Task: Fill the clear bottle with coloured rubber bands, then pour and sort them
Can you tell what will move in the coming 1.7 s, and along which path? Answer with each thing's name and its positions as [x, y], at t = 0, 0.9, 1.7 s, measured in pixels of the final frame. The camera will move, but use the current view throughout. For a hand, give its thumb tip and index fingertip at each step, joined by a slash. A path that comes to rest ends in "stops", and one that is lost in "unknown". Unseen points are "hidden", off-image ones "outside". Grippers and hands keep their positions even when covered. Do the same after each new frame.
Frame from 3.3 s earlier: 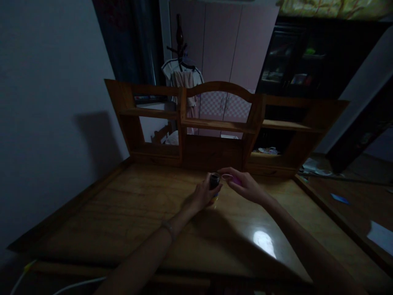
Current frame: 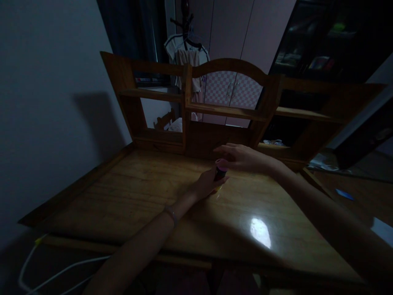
clear bottle with coloured rubber bands: [219, 178] [219, 177] [225, 167]
pink-purple bottle cap: [222, 165] [224, 165] [238, 159]
bunch of black rubber bands: [220, 173] [220, 173] [233, 162]
right hand: [219, 163]/[215, 154] [225, 169]/[219, 168] [231, 151]/[236, 159]

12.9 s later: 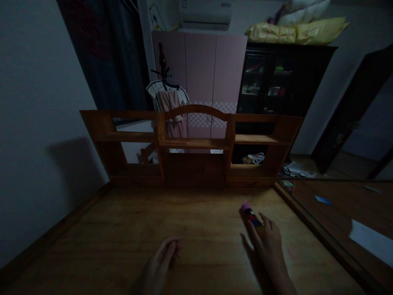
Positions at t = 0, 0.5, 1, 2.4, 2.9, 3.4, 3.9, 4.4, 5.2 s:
clear bottle with coloured rubber bands: [254, 222] [263, 223] [263, 223] outside outside [220, 262] [218, 261] [218, 260] [213, 261]
pink-purple bottle cap: [246, 207] [249, 205] [249, 205] hidden hidden [198, 249] [195, 253] [194, 250] [185, 247]
bunch of black rubber bands: [249, 213] [254, 211] [254, 211] hidden [202, 282] [208, 255] [206, 256] [206, 253] [203, 257]
left hand: [174, 244]/[177, 242] [174, 256]/[171, 268] [173, 260]/[169, 270] [202, 282]/[208, 268] [195, 259]/[198, 275] [201, 262]/[204, 241] [199, 259]/[204, 248] [198, 256]/[201, 242] [198, 242]/[194, 255]

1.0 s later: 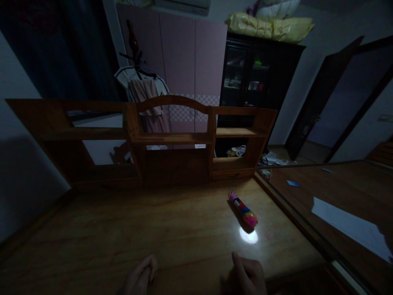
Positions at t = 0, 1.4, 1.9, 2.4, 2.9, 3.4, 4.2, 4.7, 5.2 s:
clear bottle with coloured rubber bands: [245, 212] outside [201, 294] [201, 260] [200, 259] [200, 257] [196, 259] [203, 253] [210, 246]
pink-purple bottle cap: [232, 197] hidden hidden [179, 251] [176, 255] [176, 250] [166, 249] [162, 243] [133, 258]
bunch of black rubber bands: [237, 202] hidden [179, 287] [188, 256] [187, 257] [187, 253] [184, 258] [191, 248] [198, 239]
left hand: [153, 265]/[149, 277] [181, 286]/[189, 269] [175, 262]/[180, 277] [181, 265]/[186, 241] [179, 260]/[186, 247] [179, 257]/[183, 241] [179, 242]/[176, 256] [171, 233]/[170, 248] [147, 248]/[142, 248]
right hand: [233, 256]/[237, 286] [216, 291]/[210, 280] outside/[205, 275] [200, 272]/[197, 250] [202, 270]/[198, 248] [202, 267]/[199, 246] [205, 270]/[199, 247] [207, 262]/[204, 243] [210, 256]/[210, 238]

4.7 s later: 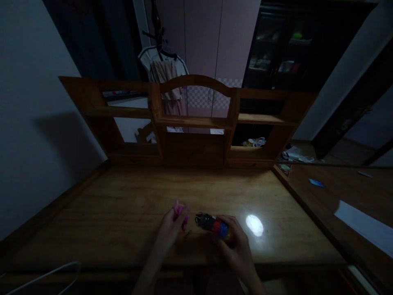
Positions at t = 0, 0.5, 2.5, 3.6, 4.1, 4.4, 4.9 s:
clear bottle with coloured rubber bands: [216, 227] [223, 223] [193, 198] [119, 172] [111, 170] [107, 164] [111, 165]
pink-purple bottle cap: [181, 212] [157, 219] [90, 195] [81, 205] stops
bunch of black rubber bands: [206, 221] [213, 215] [174, 194] [74, 192] [79, 186] [62, 192] [62, 192]
left hand: [189, 206]/[187, 217] [168, 214]/[164, 214] [103, 190]/[99, 194] [94, 175]/[105, 173] [91, 176]/[98, 173] [98, 178]/[101, 176] [100, 181]/[104, 178]
right hand: [219, 235]/[218, 219] [223, 231]/[224, 216] [191, 208]/[193, 194] [115, 172]/[119, 162] [106, 175]/[109, 163] [103, 167]/[107, 156] [103, 165]/[111, 156]

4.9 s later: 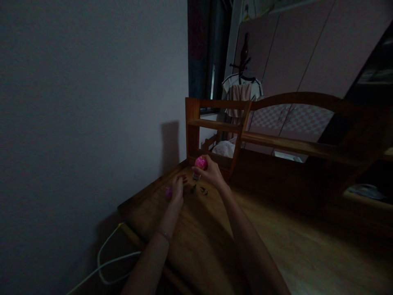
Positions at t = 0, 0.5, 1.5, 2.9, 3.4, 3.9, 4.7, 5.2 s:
clear bottle with coloured rubber bands: [199, 168] [201, 171] [203, 168] [202, 167] [204, 167] [207, 169] [211, 165] [210, 164]
right hand: [196, 166]/[200, 160] [197, 169]/[202, 164] [200, 165]/[205, 159] [201, 162]/[205, 160] [205, 160]/[209, 157] [207, 161]/[211, 157] [209, 161]/[213, 154] [213, 157]/[217, 153]

